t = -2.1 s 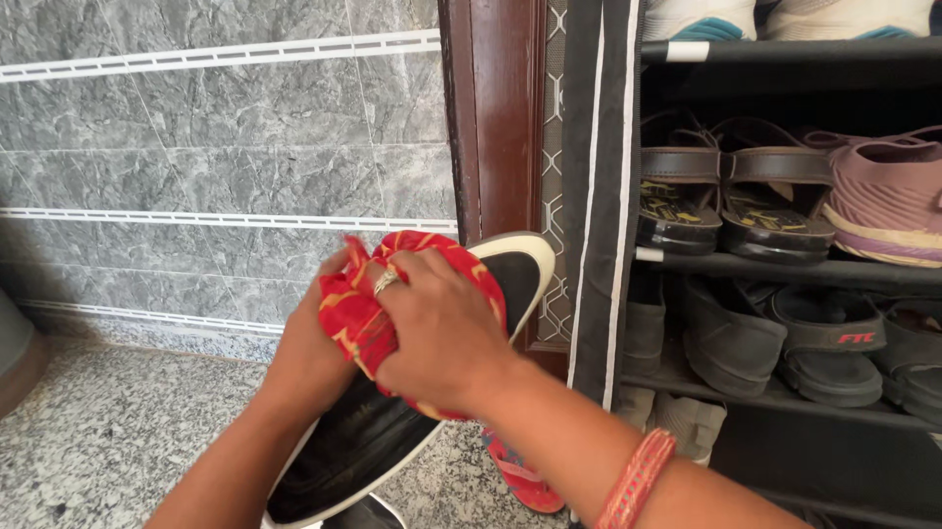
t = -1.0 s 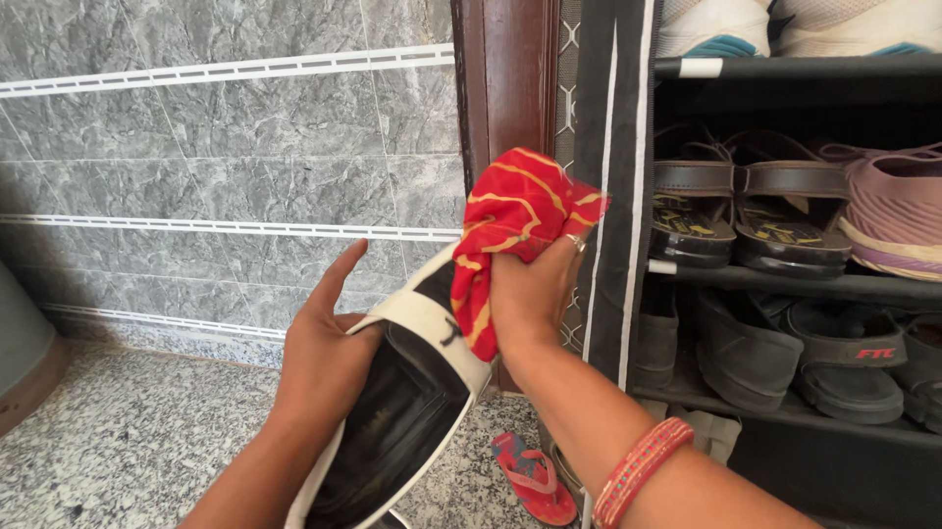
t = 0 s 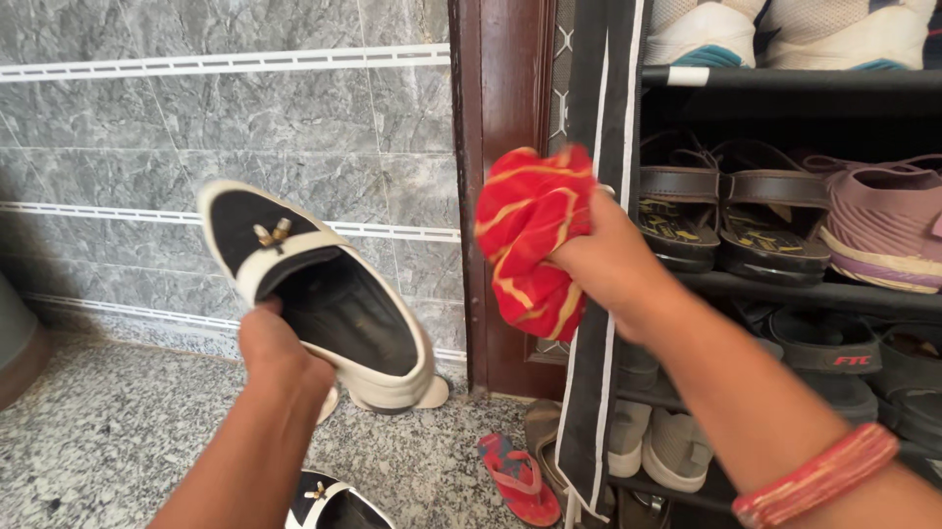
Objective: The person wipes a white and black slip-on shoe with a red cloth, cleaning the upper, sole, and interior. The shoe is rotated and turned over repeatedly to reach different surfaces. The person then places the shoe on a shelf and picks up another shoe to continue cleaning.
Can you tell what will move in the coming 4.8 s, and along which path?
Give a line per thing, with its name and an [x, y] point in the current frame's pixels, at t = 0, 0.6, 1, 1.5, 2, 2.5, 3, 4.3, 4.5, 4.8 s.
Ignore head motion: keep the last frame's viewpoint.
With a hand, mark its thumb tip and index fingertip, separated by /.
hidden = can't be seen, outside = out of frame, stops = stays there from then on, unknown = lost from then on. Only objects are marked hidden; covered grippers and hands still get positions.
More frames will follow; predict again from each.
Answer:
red cloth with yellow stripes: [533, 238] [438, 277] [460, 289] [523, 239] [451, 313] [452, 340] [418, 233] [501, 271] [444, 250] [394, 281]
white and black slip-on shoe: [321, 297] [395, 314] [363, 276] [325, 293] [360, 286] [350, 333] [418, 354] [405, 359] [439, 362] [421, 386]
left hand: [274, 294]/[287, 269] [365, 276]/[398, 260] [329, 258]/[347, 260] [276, 260]/[340, 265] [240, 232]/[339, 216] [226, 239]/[298, 229] [347, 237]/[406, 240] [342, 248]/[396, 267] [381, 241]/[434, 251] [345, 252]/[395, 249]
right hand: [517, 264]/[512, 221] [442, 300]/[456, 254] [478, 317]/[469, 279] [510, 244]/[513, 205] [469, 318]/[462, 289] [464, 321]/[460, 291] [424, 281]/[429, 194] [498, 244]/[486, 195] [447, 261]/[470, 192] [403, 359]/[373, 307]

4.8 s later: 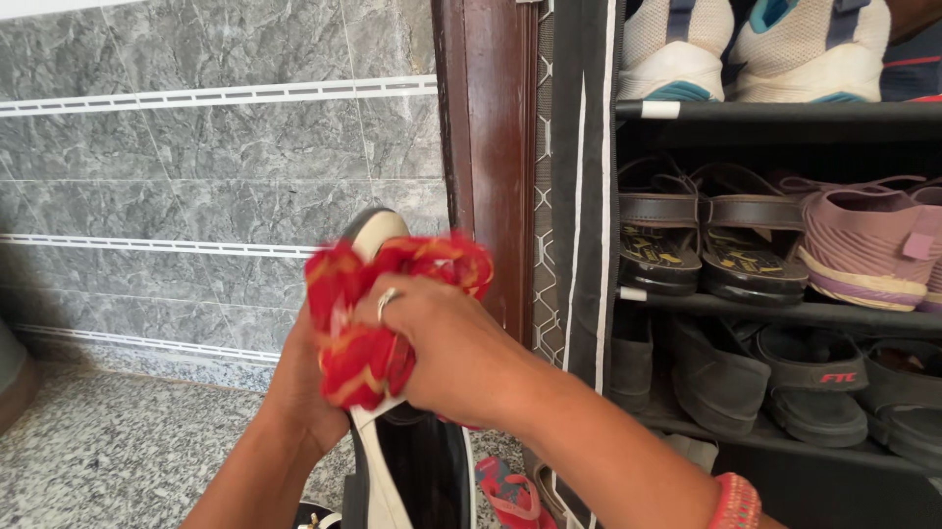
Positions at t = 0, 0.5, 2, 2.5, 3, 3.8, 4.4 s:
red cloth with yellow stripes: [375, 309] [420, 253] [366, 328] [358, 313] [422, 299] [352, 300] [329, 279]
white and black slip-on shoe: [405, 411] [424, 388] [376, 423] [372, 408] [405, 401] [386, 410] [374, 424]
left hand: [327, 280]/[378, 275] [355, 281]/[409, 289] [318, 281]/[384, 292] [314, 278]/[375, 288] [354, 284]/[410, 299] [344, 293]/[380, 291] [291, 284]/[353, 289]
right hand: [384, 385]/[354, 335] [414, 305]/[424, 225] [403, 374]/[350, 295] [381, 372]/[337, 306] [416, 333]/[396, 267] [374, 371]/[349, 308] [342, 346]/[329, 277]

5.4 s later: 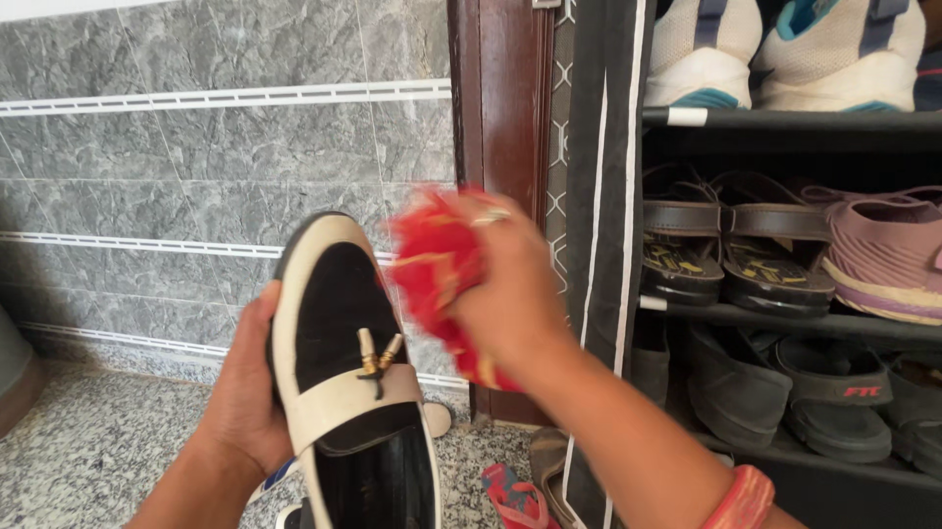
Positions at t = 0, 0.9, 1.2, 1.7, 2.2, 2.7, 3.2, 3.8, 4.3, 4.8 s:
red cloth with yellow stripes: [439, 272] [395, 280] [392, 272] [515, 403] [377, 290] [471, 389] [422, 357] [519, 268] [349, 382] [414, 346]
white and black slip-on shoe: [353, 389] [416, 419] [410, 426] [358, 388] [426, 434] [330, 385] [378, 385] [414, 410] [254, 359] [284, 305]
left hand: [273, 283]/[340, 286] [338, 275]/[384, 265] [338, 267]/[396, 265] [245, 294]/[306, 280] [340, 277]/[398, 263] [178, 309]/[252, 275] [355, 334]/[352, 325] [407, 356]/[435, 363] [295, 330]/[332, 318] [234, 285]/[277, 289]
right hand: [441, 302]/[437, 219] [368, 326]/[371, 262] [370, 313]/[396, 280] [514, 411]/[463, 365] [386, 336]/[374, 267] [438, 369]/[421, 362] [422, 367]/[423, 304] [500, 276]/[497, 260] [360, 414]/[359, 350] [427, 340]/[408, 284]

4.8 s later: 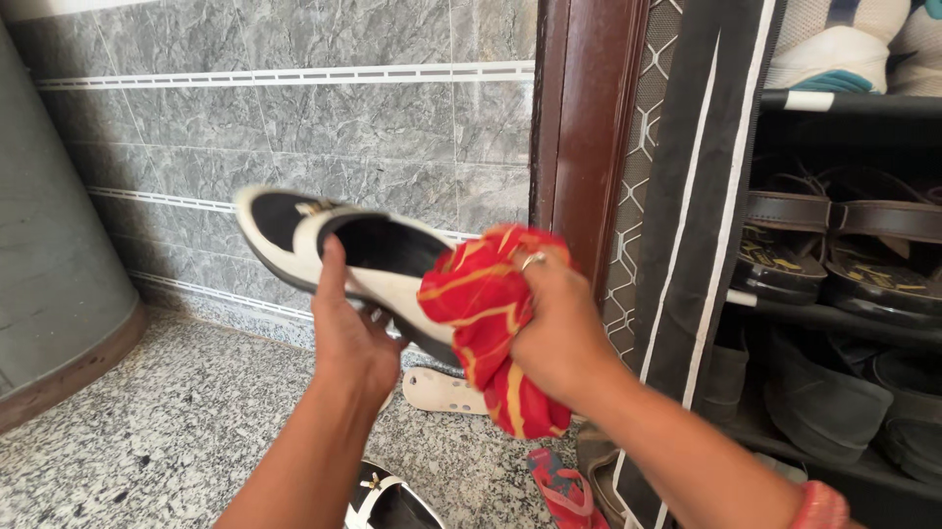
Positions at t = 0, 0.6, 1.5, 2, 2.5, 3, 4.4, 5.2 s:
red cloth with yellow stripes: [493, 320] [453, 294] [521, 253] [480, 255] [549, 289] [530, 335] [571, 225] [604, 268]
white and black slip-on shoe: [368, 272] [359, 270] [416, 330] [490, 386] [488, 352] [394, 316] [478, 393] [500, 416]
left hand: [328, 248]/[360, 256] [321, 255]/[369, 245] [344, 251]/[409, 272] [474, 279]/[510, 299] [413, 235]/[487, 273] [306, 261]/[363, 264] [521, 343]/[502, 290] [549, 408]/[547, 294]
right hand: [506, 316]/[492, 258] [436, 368]/[430, 271] [537, 330]/[525, 293] [486, 309]/[493, 215] [540, 243]/[520, 247] [529, 322]/[514, 316] [543, 260]/[558, 224] [622, 240]/[633, 229]

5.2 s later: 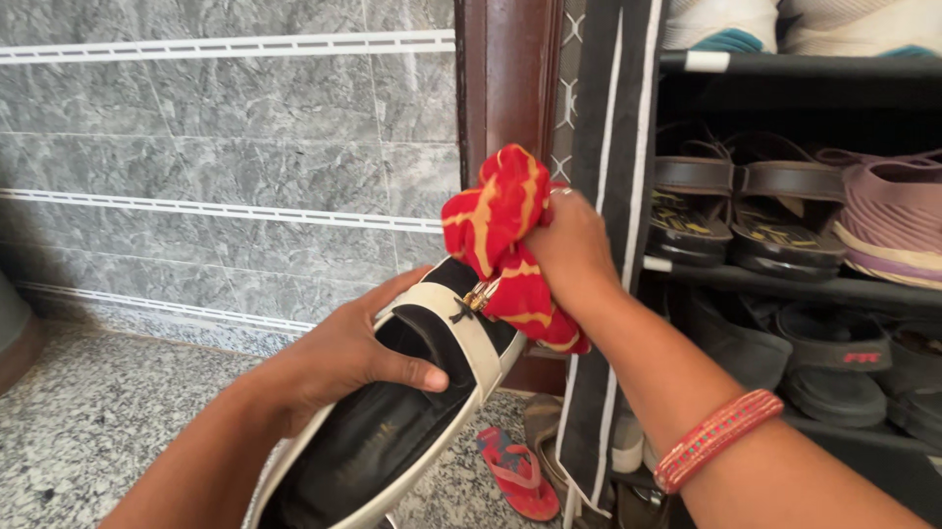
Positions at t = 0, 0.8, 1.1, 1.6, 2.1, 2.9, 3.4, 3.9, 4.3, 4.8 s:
red cloth with yellow stripes: [508, 242] [474, 310] [622, 216] [604, 377] [560, 428] [568, 333] [608, 340] [580, 332] [602, 414] [534, 368]
white and black slip-on shoe: [400, 397] [310, 258] [461, 346] [486, 351] [496, 315] [525, 292] [549, 300] [552, 287] [551, 335] [523, 456]
left hand: [443, 382]/[448, 271] [309, 217]/[338, 244] [398, 265]/[386, 302] [439, 268]/[415, 272] [418, 236]/[393, 235] [457, 224]/[424, 227] [478, 231]/[454, 237] [491, 237]/[479, 249] [481, 271]/[470, 272] [461, 291]/[461, 306]
right hand: [521, 214]/[532, 202] [431, 257]/[417, 237] [528, 175]/[526, 177] [542, 336]/[550, 315] [556, 389]/[528, 335] [572, 324]/[551, 285] [598, 323]/[582, 296] [585, 306]/[584, 283] [585, 359]/[571, 345] [516, 324]/[492, 315]

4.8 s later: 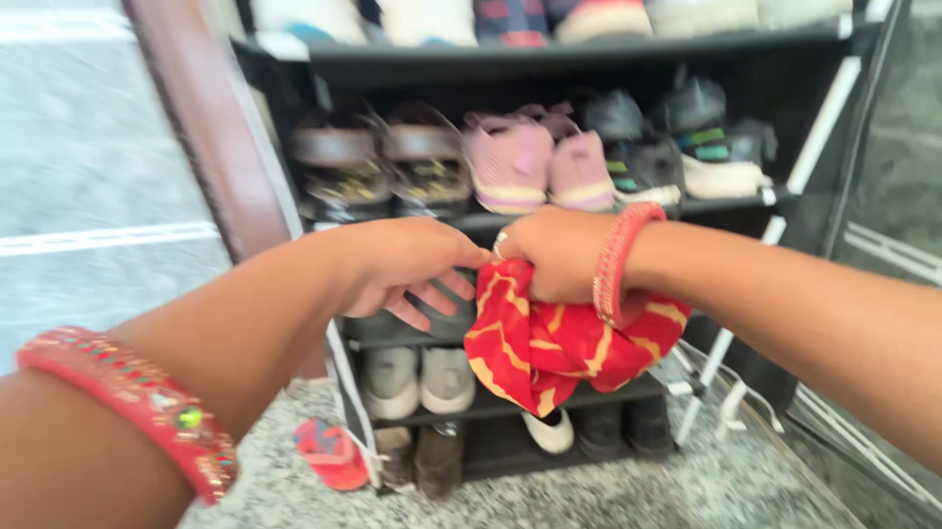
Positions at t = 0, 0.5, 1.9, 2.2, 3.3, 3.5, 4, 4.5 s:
red cloth with yellow stripes: [559, 341] [479, 361] [531, 390] [501, 352] [483, 236] [337, 312] [360, 283] [347, 266]
white and black slip-on shoe: hidden [336, 495] [478, 333] [436, 264] [430, 372] [389, 390] [410, 398] [395, 399]
left hand: [487, 260]/[485, 276] [428, 280]/[435, 299] [444, 252]/[438, 273] [367, 222]/[384, 253] [380, 231]/[418, 237] [321, 208]/[376, 206] [351, 205]/[409, 200] [314, 206]/[395, 208]
right hand: [542, 295]/[517, 286] [472, 311]/[453, 296] [531, 367]/[517, 343] [506, 320]/[503, 287] [507, 206]/[500, 189] [352, 345]/[352, 265] [377, 308]/[369, 234] [337, 289]/[356, 231]

